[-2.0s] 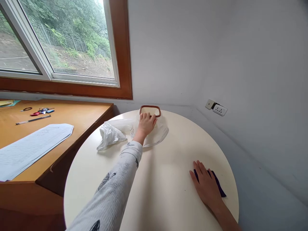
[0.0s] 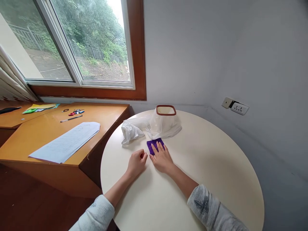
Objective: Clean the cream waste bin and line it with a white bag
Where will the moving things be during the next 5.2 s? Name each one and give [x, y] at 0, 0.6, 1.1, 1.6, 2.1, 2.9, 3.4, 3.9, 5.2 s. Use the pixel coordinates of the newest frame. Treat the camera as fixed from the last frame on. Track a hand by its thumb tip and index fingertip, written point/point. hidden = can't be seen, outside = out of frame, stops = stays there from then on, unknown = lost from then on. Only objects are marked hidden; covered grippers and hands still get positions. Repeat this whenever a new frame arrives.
purple cloth: [155, 145] [158, 145] [158, 145] [158, 145] [158, 145] [158, 145] [158, 145] [158, 145] [142, 144]
left hand: [145, 154]/[141, 159] [154, 162]/[151, 168] [170, 178]/[175, 158] unknown
right hand: [150, 154]/[153, 144] [175, 167]/[172, 156] [179, 171]/[179, 154] [179, 176]/[176, 158] stops

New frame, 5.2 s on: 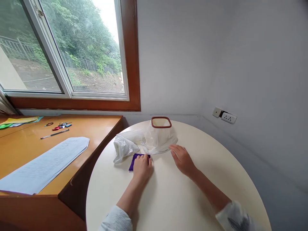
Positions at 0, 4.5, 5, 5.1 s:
brown bin rim ring: [161, 122] [200, 143] [197, 146] [196, 146]
right hand: [172, 151]/[167, 148] [194, 149]/[196, 152] [198, 153]/[193, 151] [197, 153]/[192, 150]

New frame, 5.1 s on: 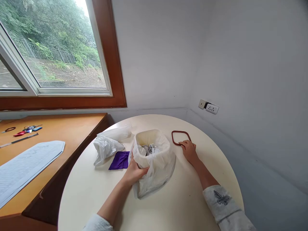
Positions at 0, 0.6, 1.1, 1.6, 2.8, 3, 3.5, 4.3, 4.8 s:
white bin bag with rubbish: hidden [153, 165] [152, 167] [153, 164] [151, 155] [152, 154] [150, 144] [153, 156] [151, 123]
right hand: [183, 145]/[179, 143] [171, 151]/[170, 156] [171, 155]/[172, 158] [174, 147]/[174, 151] [179, 144]/[178, 143] [180, 142]/[178, 142] [184, 127]/[183, 128] [211, 174]/[195, 160] [201, 109]/[205, 118]

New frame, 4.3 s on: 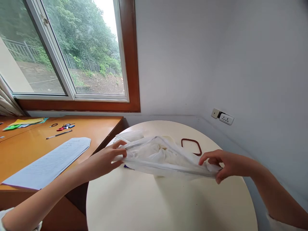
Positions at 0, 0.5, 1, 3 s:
white bin bag with rubbish: [165, 158] [165, 130] [163, 128] [166, 122]
left hand: [124, 163]/[124, 162] [124, 113]/[126, 117] [157, 96]/[162, 103] [168, 134]/[166, 125]
right hand: [218, 182]/[203, 167] [209, 122]/[214, 130] [172, 99]/[172, 104] [158, 105]/[159, 106]

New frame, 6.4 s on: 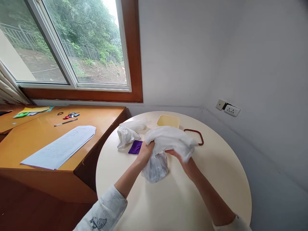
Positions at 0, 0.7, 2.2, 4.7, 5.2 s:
white bin bag with rubbish: [161, 154] [154, 172] [150, 177] [170, 173] [170, 172]
left hand: [157, 141]/[157, 137] [166, 161]/[169, 158] [164, 170]/[170, 151] [172, 157]/[174, 150] [174, 161]/[175, 158]
right hand: [177, 145]/[171, 142] [162, 176]/[164, 141] [175, 164]/[175, 166] [171, 156]/[170, 156] [180, 153]/[176, 145]

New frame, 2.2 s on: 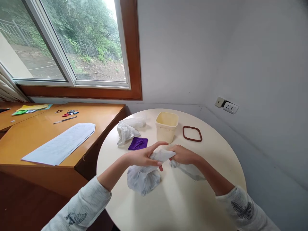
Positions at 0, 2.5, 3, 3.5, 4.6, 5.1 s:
white bin bag with rubbish: [149, 171] [169, 168] [169, 167] [168, 158] [162, 147] [166, 149]
left hand: [163, 164]/[169, 147] [171, 152]/[173, 146] [173, 156]/[174, 153] [168, 151]/[167, 151] [165, 147]/[164, 146] [168, 148]/[170, 140]
right hand: [174, 159]/[174, 161] [170, 152]/[169, 152] [178, 149]/[175, 141] [189, 138]/[191, 138] [158, 157]/[159, 157] [162, 155]/[163, 151]

